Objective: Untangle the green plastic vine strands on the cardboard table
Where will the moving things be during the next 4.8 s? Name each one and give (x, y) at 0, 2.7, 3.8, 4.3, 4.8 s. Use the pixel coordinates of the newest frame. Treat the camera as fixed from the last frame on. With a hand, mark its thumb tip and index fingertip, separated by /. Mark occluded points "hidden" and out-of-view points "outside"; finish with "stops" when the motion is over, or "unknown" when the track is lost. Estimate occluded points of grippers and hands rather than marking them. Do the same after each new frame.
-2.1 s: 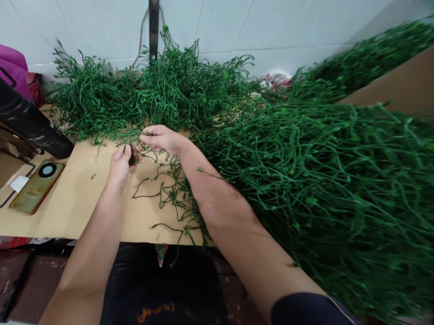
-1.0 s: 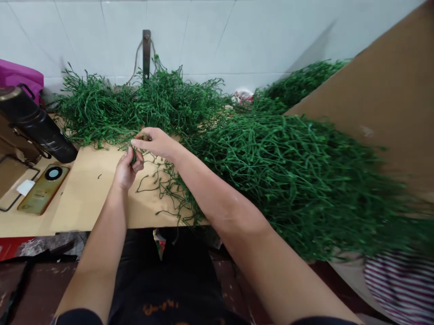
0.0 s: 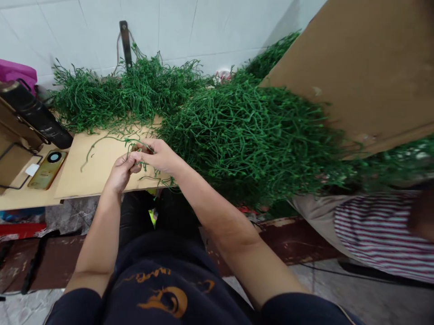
tangled bunch of green plastic vine strands: hidden hidden hidden (100, 15) (114, 128)
left hand: (136, 153)/(135, 165) (115, 129)/(122, 131) (121, 129)/(124, 130) (117, 128)/(119, 131) (114, 122)/(118, 132)
right hand: (129, 155)/(138, 155) (99, 123)/(101, 129) unknown

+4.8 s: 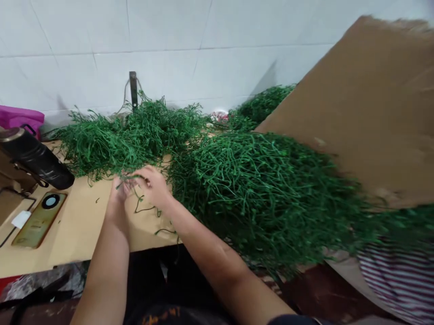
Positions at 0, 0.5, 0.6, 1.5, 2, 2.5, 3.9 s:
tangled bunch of green plastic vine strands: (127, 172) (125, 189) (130, 188) (142, 187) (143, 184) (149, 180) (149, 172)
left hand: (125, 163)/(129, 173) (114, 181)/(129, 188) (121, 184)/(131, 189) (143, 192)/(138, 201) unknown
right hand: (137, 178)/(129, 176) (143, 208)/(141, 209) (145, 196)/(143, 196) (137, 212)/(140, 209) (144, 199)/(146, 208) (160, 198)/(158, 210) (161, 186)/(158, 189)

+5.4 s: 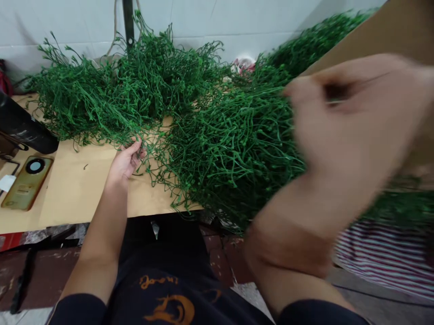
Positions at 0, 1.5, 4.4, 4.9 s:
tangled bunch of green plastic vine strands: (138, 137) (137, 151) (120, 139) (135, 137)
left hand: (141, 139)/(138, 140) (123, 137)/(127, 139) (115, 134)/(119, 137) (128, 134)/(133, 138)

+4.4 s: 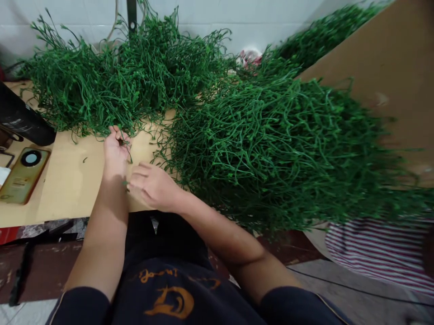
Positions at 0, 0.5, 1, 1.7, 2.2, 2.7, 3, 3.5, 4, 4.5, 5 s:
tangled bunch of green plastic vine strands: (121, 131) (137, 129) (136, 130) (136, 134) (124, 125) (133, 127) (135, 125) (138, 122) (118, 120) (134, 121) (122, 119)
left hand: (115, 126)/(119, 128) (129, 126)/(134, 130) (135, 127)/(141, 132) unknown
right hand: (130, 177)/(136, 184) (144, 141)/(144, 143) (142, 150)/(141, 155) (144, 157)/(150, 161) (176, 146)/(181, 154) (196, 99)/(196, 86) (146, 126)/(145, 129) (151, 133)/(150, 140) (139, 178)/(136, 181) (179, 125)/(186, 119) (135, 171)/(132, 174)

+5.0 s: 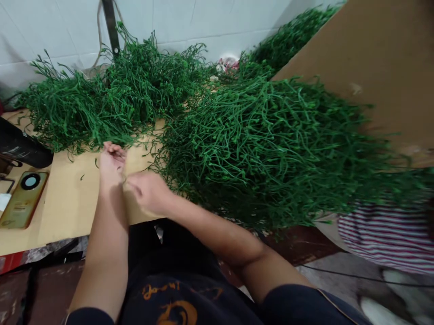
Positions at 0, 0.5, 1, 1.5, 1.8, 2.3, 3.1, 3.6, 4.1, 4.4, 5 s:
tangled bunch of green plastic vine strands: (115, 135) (112, 139) (116, 136) (122, 140) (117, 145) (130, 141) (134, 141) (136, 139) (146, 131) (140, 134) (143, 141)
left hand: (110, 142)/(111, 145) (106, 142)/(106, 154) (112, 142)/(111, 153) (115, 134)/(123, 141) (111, 139)/(113, 145) (105, 129)/(120, 143) (139, 144)/(133, 148) (143, 141)/(128, 139) (103, 140)/(136, 150) (144, 140)/(140, 142) (151, 150)/(145, 146)
right hand: (131, 184)/(130, 187) (167, 120)/(173, 105) (124, 143)/(126, 143) (135, 161)/(131, 160) (130, 172)/(128, 173) (149, 153)/(144, 160) (159, 139)/(158, 136) (150, 139)/(151, 142) (173, 123)/(172, 127) (143, 150)/(142, 152) (149, 142)/(151, 150)

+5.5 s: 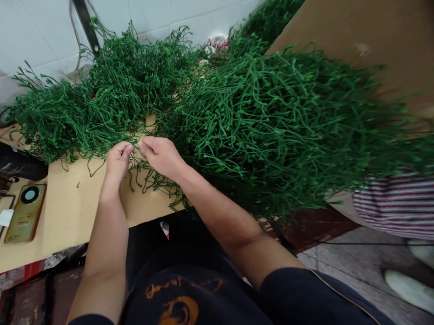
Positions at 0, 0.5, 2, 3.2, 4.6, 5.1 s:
tangled bunch of green plastic vine strands: (132, 143) (129, 145) (134, 143) (139, 130) (136, 136) (132, 131)
left hand: (134, 144)/(132, 154) (134, 146)/(133, 154) (141, 143)/(139, 150) (142, 146)/(141, 159) (146, 145)/(140, 162) (137, 141)/(135, 160)
right hand: (138, 144)/(150, 155) (220, 68)/(241, 57) (142, 134)/(150, 146) (153, 81)/(159, 102) (134, 118)/(141, 131) (131, 107)/(135, 119)

